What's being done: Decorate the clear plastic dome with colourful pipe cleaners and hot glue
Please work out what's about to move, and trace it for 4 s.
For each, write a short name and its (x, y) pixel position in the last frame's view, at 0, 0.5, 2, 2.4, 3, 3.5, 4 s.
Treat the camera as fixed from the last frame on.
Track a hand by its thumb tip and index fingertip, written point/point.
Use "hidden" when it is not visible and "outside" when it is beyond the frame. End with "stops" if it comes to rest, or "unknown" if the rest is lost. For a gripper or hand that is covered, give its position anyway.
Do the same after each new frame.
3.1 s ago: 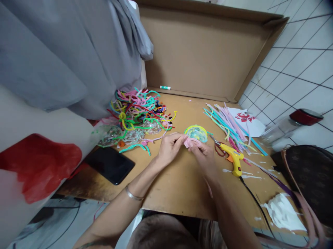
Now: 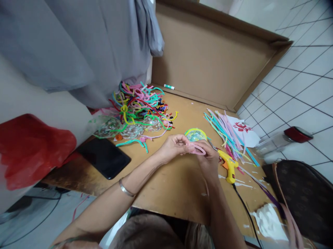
folded pink pipe cleaner: (194, 149) (192, 146) (190, 145) (190, 144) (191, 145) (187, 138) (187, 138)
left hand: (197, 149)/(187, 148) (197, 145)/(190, 142) (192, 141)/(186, 144) stops

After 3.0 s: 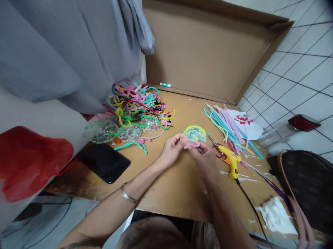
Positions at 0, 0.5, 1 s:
folded pink pipe cleaner: (189, 144) (184, 136) (184, 136)

